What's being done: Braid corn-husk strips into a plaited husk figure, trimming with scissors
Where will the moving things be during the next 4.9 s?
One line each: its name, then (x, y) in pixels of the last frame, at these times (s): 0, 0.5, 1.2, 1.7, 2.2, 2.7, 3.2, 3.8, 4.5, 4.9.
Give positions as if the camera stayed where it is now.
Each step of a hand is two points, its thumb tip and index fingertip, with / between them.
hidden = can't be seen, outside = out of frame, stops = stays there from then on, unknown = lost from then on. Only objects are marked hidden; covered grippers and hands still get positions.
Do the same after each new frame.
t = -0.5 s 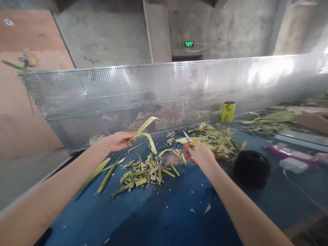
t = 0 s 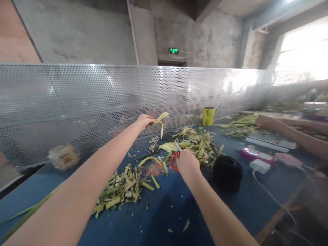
red and yellow scissors: (177, 157) (179, 167) (179, 172) (177, 174) (174, 169) (177, 155) (177, 158) (176, 159) (176, 161) (176, 163)
corn husk cluster: (170, 147) (170, 147) (181, 145) (183, 146) (178, 145) (174, 145) (175, 147) (169, 150) stops
long white-ended husk strip: hidden hidden hidden hidden hidden (162, 138) (153, 138) (124, 132) (68, 172) (62, 198)
left hand: (159, 120)/(154, 118) (170, 143)/(172, 133) (176, 149)/(180, 140) (179, 150)/(183, 139) (174, 141)/(175, 132) (167, 139)/(164, 135) (148, 130)/(148, 131) (121, 132)/(122, 130) (63, 176)/(58, 175) (47, 191)/(54, 186)
right hand: (178, 157)/(183, 156) (184, 165)/(185, 166) (184, 172)/(184, 171) (182, 171)/(183, 171) (178, 167)/(187, 159) (181, 153)/(185, 148) (180, 158)/(181, 154) (179, 159)/(180, 157) unknown

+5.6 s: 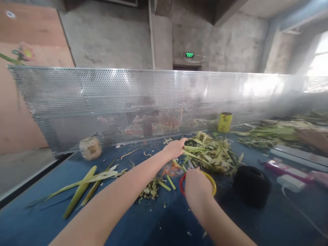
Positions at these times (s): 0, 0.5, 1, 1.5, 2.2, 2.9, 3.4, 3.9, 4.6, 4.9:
red and yellow scissors: (188, 178) (194, 172) (194, 168) (195, 161) (194, 161) (191, 152) (184, 163) (203, 134) (202, 147) (190, 174)
corn husk cluster: (192, 149) (200, 149) (191, 149) (190, 150) (188, 149) (185, 146) (185, 146) (193, 144) (194, 148) (194, 148)
tapered yellow-green husk strip: hidden hidden (185, 132) (183, 133) hidden hidden (145, 137) (135, 142) (116, 139) (114, 150)
left hand: (183, 153)/(188, 141) (197, 155)/(207, 143) (187, 137)/(180, 126) (186, 135)/(178, 127) unknown
right hand: (197, 176)/(197, 170) (198, 175)/(199, 167) (199, 173)/(201, 162) (199, 160)/(198, 156) (194, 164)/(192, 163) (194, 154)/(197, 153) (189, 163)/(187, 162) (203, 132)/(208, 129) (198, 143)/(208, 143) (190, 171)/(195, 170)

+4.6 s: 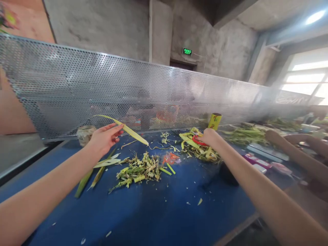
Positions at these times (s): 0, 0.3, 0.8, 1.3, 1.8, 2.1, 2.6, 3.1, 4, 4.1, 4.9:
red and yellow scissors: (199, 141) (187, 162) (184, 171) (187, 174) stops
tapered yellow-green husk strip: (126, 128) (128, 137) (146, 150) (138, 165) (125, 186) (130, 184) (138, 173) (139, 169) (154, 174) (155, 174) (141, 184)
left hand: (123, 127)/(119, 124) (124, 136)/(117, 132) (141, 146)/(133, 136) (134, 161)/(126, 153) (127, 171)/(120, 161) (133, 173)/(124, 161) (137, 181)/(129, 166) (132, 178)/(124, 165) (130, 194)/(135, 170) (130, 195)/(135, 171) (131, 176)/(124, 162)
right hand: (195, 137)/(203, 138) (187, 160)/(191, 159) (181, 163)/(184, 162) (194, 140)/(190, 137) (127, 185)/(131, 192) (133, 188)/(137, 193) (140, 177)/(144, 183) (140, 174)/(142, 182) (141, 182)/(144, 188) (142, 181)/(144, 187) (136, 184)/(146, 191)

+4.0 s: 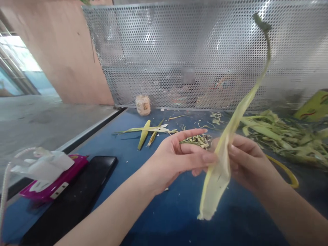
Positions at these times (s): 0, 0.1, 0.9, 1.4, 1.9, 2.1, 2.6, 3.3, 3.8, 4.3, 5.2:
red and yellow scissors: (282, 171) (282, 171) (282, 171) (282, 171) (267, 156) (263, 157) (269, 154) (280, 137) (268, 131) (280, 133) (296, 137)
tapered yellow-green husk strip: (225, 147) (228, 147) (197, 154) (179, 146) (139, 141) (125, 134) (123, 141) stops
left hand: (212, 157)/(206, 133) (212, 159)/(207, 134) (198, 139)/(183, 125) (182, 132)/(170, 120) (146, 120)/(135, 110) (159, 123)/(150, 111) (195, 125)/(193, 115) (232, 122)/(233, 120) (223, 128)/(223, 126) (218, 124)/(217, 122) (218, 124)/(218, 122)
right hand: (230, 147)/(226, 158) (229, 147)/(226, 157) (202, 150)/(215, 163) (196, 149)/(196, 161) (279, 159)/(267, 156) (275, 162)/(266, 158) (277, 167)/(268, 158) (292, 145)/(281, 143) (277, 136)/(272, 135) (294, 140)/(289, 140) (318, 147)/(307, 148)

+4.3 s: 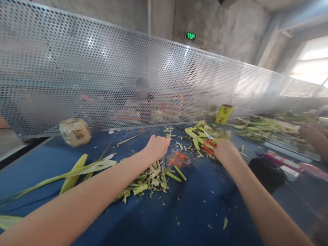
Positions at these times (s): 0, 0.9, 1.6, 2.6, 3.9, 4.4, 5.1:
red and yellow scissors: (210, 145) (216, 150) (214, 154) (229, 161) (225, 156) (229, 153) (213, 147)
corn husk cluster: (195, 135) (195, 135) (195, 135) (197, 132) (207, 132) (206, 131) (203, 130)
left hand: (167, 146)/(166, 144) (167, 146)/(167, 143) (170, 147)/(171, 145) (213, 142)/(217, 142) (203, 136)/(198, 123) unknown
right hand: (217, 149)/(216, 149) (228, 155)/(224, 156) (222, 159)/(216, 157) (242, 170)/(233, 170) (234, 164)/(226, 164) (238, 162)/(229, 161) (219, 151)/(213, 151)

